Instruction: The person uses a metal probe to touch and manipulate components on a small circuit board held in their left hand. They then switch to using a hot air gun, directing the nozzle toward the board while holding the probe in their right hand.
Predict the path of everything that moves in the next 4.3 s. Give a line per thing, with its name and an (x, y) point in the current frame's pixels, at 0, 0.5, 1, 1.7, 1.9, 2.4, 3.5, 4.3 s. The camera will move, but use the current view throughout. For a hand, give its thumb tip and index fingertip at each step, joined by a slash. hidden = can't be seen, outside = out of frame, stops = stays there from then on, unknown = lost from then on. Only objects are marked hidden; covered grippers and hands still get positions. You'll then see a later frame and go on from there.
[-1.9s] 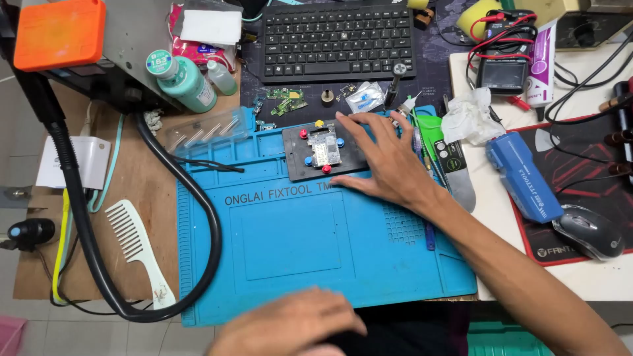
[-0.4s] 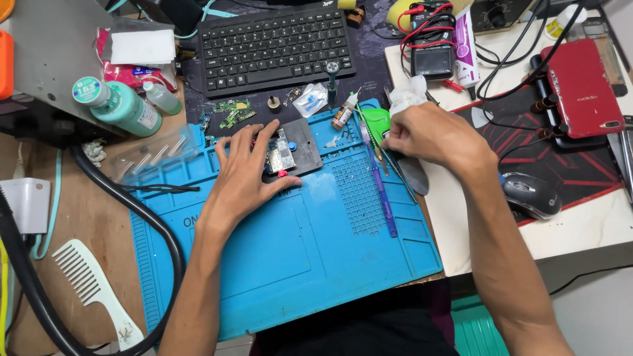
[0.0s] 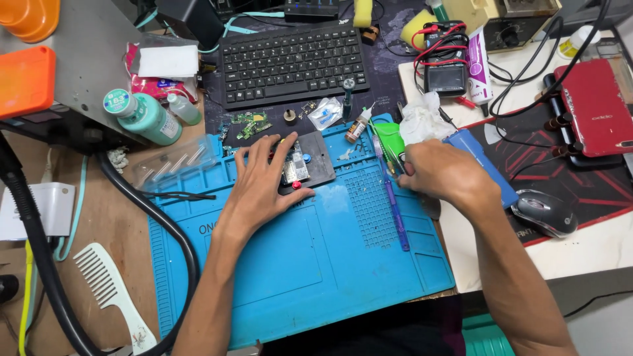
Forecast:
black holder with circuit board and colored knobs: (296, 164) (293, 165) (293, 165) (295, 168) (299, 166) (302, 166) (304, 166) (285, 182)
metal probe with textured handle: (403, 170) (422, 112) (379, 178) (356, 142) (363, 140) (377, 136) (391, 113) (388, 189)
left hand: (311, 193)/(297, 136) (300, 194)/(284, 135) (301, 197)/(278, 137) (305, 195)/(276, 145) (305, 192)/(282, 139) (323, 185)/(306, 143) (251, 139)/(285, 114) (229, 158)/(277, 113)
right hand: (405, 181)/(415, 180) (423, 100)/(442, 88) (344, 165)/(344, 158) (343, 148)/(335, 140) (352, 141)/(350, 136) (363, 143)/(368, 133) (381, 115)/(383, 106) (359, 189)/(373, 182)

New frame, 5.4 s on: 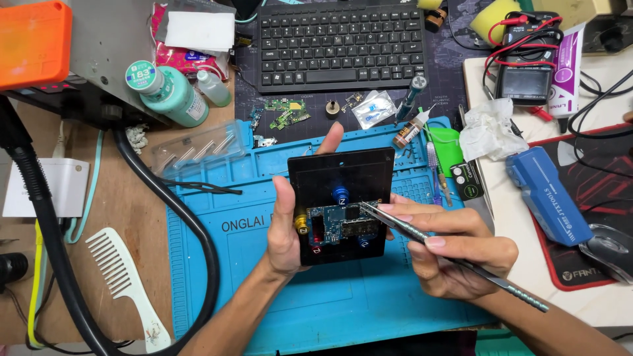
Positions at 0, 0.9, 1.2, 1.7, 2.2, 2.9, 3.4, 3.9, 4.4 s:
metal probe with textured handle: (452, 255) (449, 253) (453, 233) (470, 218) (456, 220) (455, 216) (461, 227) (439, 260) (435, 261)
right hand: (418, 239)/(418, 246) (418, 243)/(423, 243) (424, 238)/(421, 220) (437, 221)/(451, 211) (428, 226)/(444, 211) (428, 221)/(447, 207) (428, 227)/(453, 215) (410, 247)/(419, 245) (408, 252)/(413, 253)

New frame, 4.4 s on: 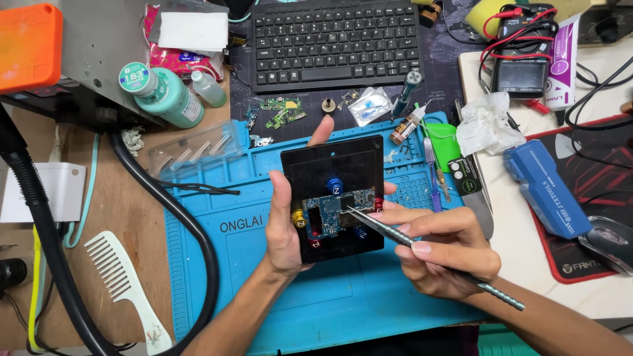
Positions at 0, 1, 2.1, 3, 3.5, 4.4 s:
right hand: (406, 249)/(411, 249) (408, 251)/(412, 249) (407, 261)/(407, 253) (410, 262)/(409, 254) (413, 249)/(424, 234) (416, 240)/(417, 238)

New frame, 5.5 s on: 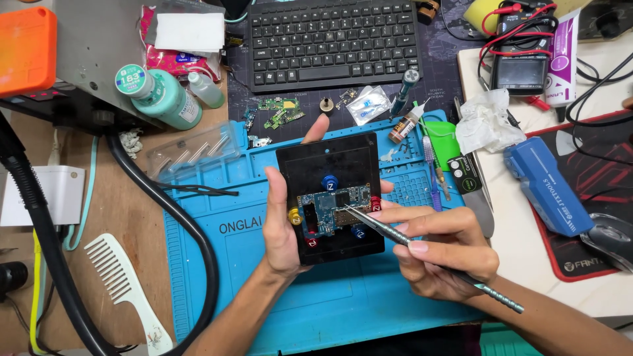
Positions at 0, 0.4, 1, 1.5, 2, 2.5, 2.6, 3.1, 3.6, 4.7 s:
metal probe with textured handle: (431, 256) (431, 255) (431, 257) (433, 264) (434, 264) (433, 263) (433, 264) (433, 262) (445, 257) (441, 256)
right hand: (404, 245)/(412, 248) (404, 247)/(408, 248) (405, 250)/(410, 248) (407, 257)/(413, 252) (408, 265)/(415, 242) (403, 261)/(413, 241) (408, 264)/(412, 242) (403, 256)/(412, 246) (416, 240)/(422, 244) (412, 250)/(408, 233)

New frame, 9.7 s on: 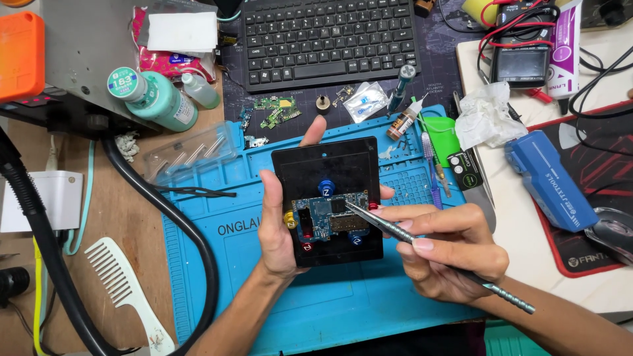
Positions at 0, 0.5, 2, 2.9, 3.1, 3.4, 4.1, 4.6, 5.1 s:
black holder with circuit board and colored knobs: (327, 204) (328, 203) (379, 202) (330, 184) stops
metal probe with textured handle: (438, 256) (445, 254) (454, 132) (387, 250) stops
left hand: (264, 172)/(320, 119) (263, 173)/(320, 119) (303, 158)/(372, 160) (264, 161)/(338, 130) stops
right hand: (417, 252)/(403, 230) (416, 242)/(422, 242) (415, 139)/(432, 118) (371, 245)/(377, 240) (370, 246)/(374, 240) (368, 247)/(371, 240) (368, 252)/(371, 243) stops

